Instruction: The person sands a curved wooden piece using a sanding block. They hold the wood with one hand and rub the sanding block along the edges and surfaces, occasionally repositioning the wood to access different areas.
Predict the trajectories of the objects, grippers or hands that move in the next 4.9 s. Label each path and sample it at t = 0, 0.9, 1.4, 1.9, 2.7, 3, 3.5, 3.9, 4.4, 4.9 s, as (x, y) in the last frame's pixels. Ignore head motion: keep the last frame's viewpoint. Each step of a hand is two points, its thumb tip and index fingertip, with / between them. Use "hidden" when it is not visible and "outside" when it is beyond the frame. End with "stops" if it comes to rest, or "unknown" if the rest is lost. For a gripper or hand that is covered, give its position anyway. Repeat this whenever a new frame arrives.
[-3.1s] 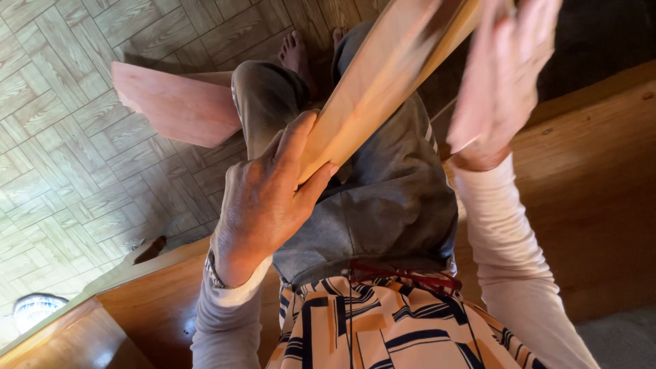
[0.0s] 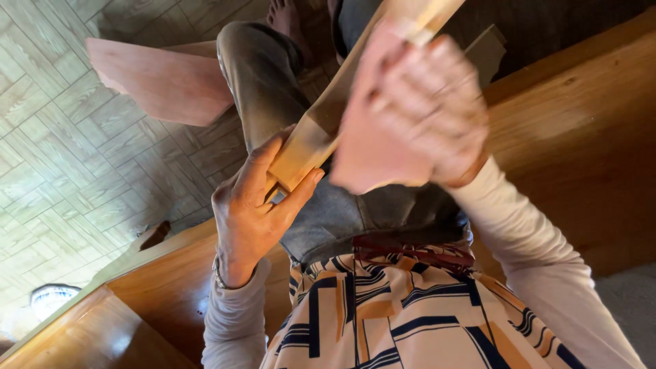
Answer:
curved light wooden board: (354, 82) (360, 55) (362, 54) (380, 71) (367, 72) (365, 67) (367, 72) (374, 75) (375, 60) (370, 74)
pink sandpaper block: (374, 128) (429, 130) (374, 190) (355, 201) (522, 94) (363, 201) (428, 132) (476, 40) (423, 94) (434, 57)
left hand: (313, 176)/(287, 139) (312, 166)/(279, 135) (313, 165)/(283, 131) (304, 175)/(298, 135) (332, 169)/(299, 137) (324, 170)/(292, 134) stops
right hand: (392, 117)/(384, 101) (401, 142)/(400, 97) (374, 221)/(350, 161) (350, 227)/(331, 172) (514, 95)/(516, 97) (370, 244)/(344, 175) (408, 126)/(412, 133) (501, 36)/(543, 46) (418, 114)/(406, 106) (429, 51)/(440, 50)

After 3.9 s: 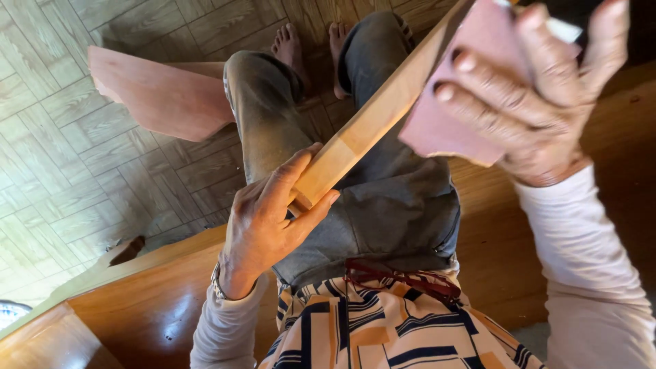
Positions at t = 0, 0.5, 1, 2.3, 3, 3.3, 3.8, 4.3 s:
curved light wooden board: (384, 108) (385, 94) (380, 106) (391, 73) (381, 83) (343, 148) (341, 140) (356, 124)
pink sandpaper block: (482, 87) (428, 128) (442, 97) (418, 128) (487, 67) (411, 102) (412, 102) (420, 68)
right hand: (499, 86)/(542, 97) (421, 145)/(413, 137) (435, 92)/(452, 92) (418, 133)/(400, 124) (478, 74)/(495, 39) (435, 100)/(443, 51) (439, 84)/(401, 84) (435, 83)/(419, 27)

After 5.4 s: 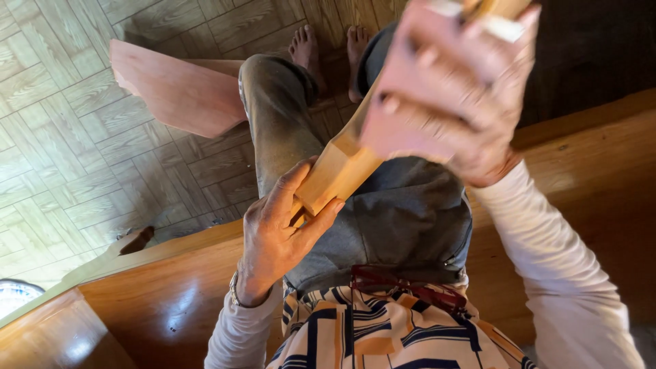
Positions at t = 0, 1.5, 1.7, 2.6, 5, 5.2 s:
curved light wooden board: (357, 144) (403, 77) (410, 71) (403, 82) (393, 79) (396, 85)
pink sandpaper block: (430, 87) (426, 115) (419, 124) (370, 187) hidden hidden
left hand: (339, 205)/(313, 167) (343, 208)/(317, 169) (345, 207)/(317, 171) (335, 208)/(314, 170) (262, 161)/(245, 138) (264, 157)/(252, 137)
right hand: (401, 100)/(393, 103) (412, 147)/(443, 100) (405, 160)/(429, 111) (373, 157)/(371, 151) unknown

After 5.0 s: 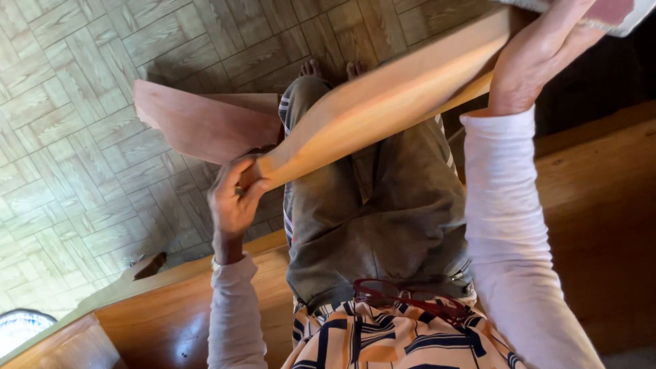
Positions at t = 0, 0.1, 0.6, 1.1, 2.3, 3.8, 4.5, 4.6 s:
curved light wooden board: (384, 103) (386, 107) (372, 114) (400, 112) (392, 91) (414, 117) (395, 143) (455, 102)
pink sandpaper block: hidden hidden hidden (542, 40) (615, 78) (348, 199) (298, 239) (362, 176)
left hand: (269, 178)/(254, 158) (271, 174)/(260, 157) (283, 148)/(285, 147) (391, 118)/(373, 94) (310, 129)/(278, 121) (326, 158)/(319, 142) (341, 185)/(320, 169) (339, 182)/(318, 170)

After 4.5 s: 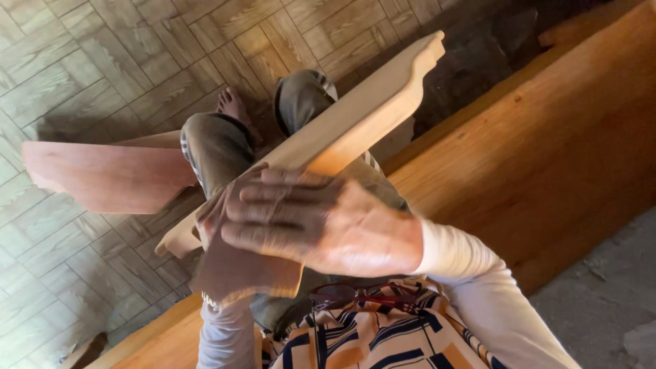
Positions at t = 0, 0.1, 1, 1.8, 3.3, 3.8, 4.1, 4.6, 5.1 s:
curved light wooden board: (323, 144) (365, 97) (356, 129) (360, 136) (362, 144) (360, 142) (354, 149) (354, 148) (359, 141)
pink sandpaper block: (246, 251) (291, 171) (420, 39) (488, 64) (482, 46) (507, 39) (440, 65) (440, 46) (451, 60)
left hand: (284, 195)/(258, 184) (281, 193)/(257, 185) (342, 159)/(324, 128) (359, 189)/(345, 158) (358, 203)/(350, 187) (355, 200)/(351, 186) (347, 202)/(348, 194) (349, 204)/(352, 197) (355, 201)/(350, 189)
right hand: (261, 239)/(227, 229) (307, 146)/(277, 128) (429, 54)/(410, 35) (486, 73)/(461, 56) (484, 54)/(459, 36) (499, 46)/(483, 31) (443, 70)/(430, 61) (445, 54)/(432, 45) (490, 46)/(479, 35)

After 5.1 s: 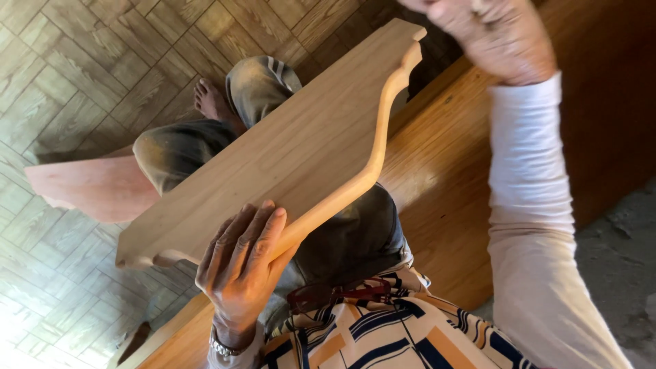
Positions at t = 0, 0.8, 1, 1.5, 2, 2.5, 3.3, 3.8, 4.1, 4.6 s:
curved light wooden board: (287, 154) (301, 153) (297, 150) (269, 112) (258, 101) (269, 122) (311, 96) (250, 139) (222, 151) (237, 137)
pink sandpaper block: (397, 26) (415, 66) (474, 25) outside (360, 77) (380, 77) (231, 183) (321, 73) (275, 133) (281, 89)
left hand: (293, 221)/(280, 212) (282, 211)/(270, 205) (275, 198)/(256, 185) (223, 157)/(187, 136) (209, 140)/(164, 112) (234, 165)/(196, 141) (197, 178)/(204, 155) (240, 168)/(190, 156) (223, 180)/(160, 165) (209, 185)/(152, 182)
right hand: (431, 7)/outside (410, 77)/(390, 58) (478, 31)/(455, 11) (475, 10)/outside (346, 89)/(371, 54) (378, 92)/(355, 54) (231, 189)/(200, 172) (328, 98)/(318, 60) (259, 171)/(246, 117) (284, 100)/(270, 65)

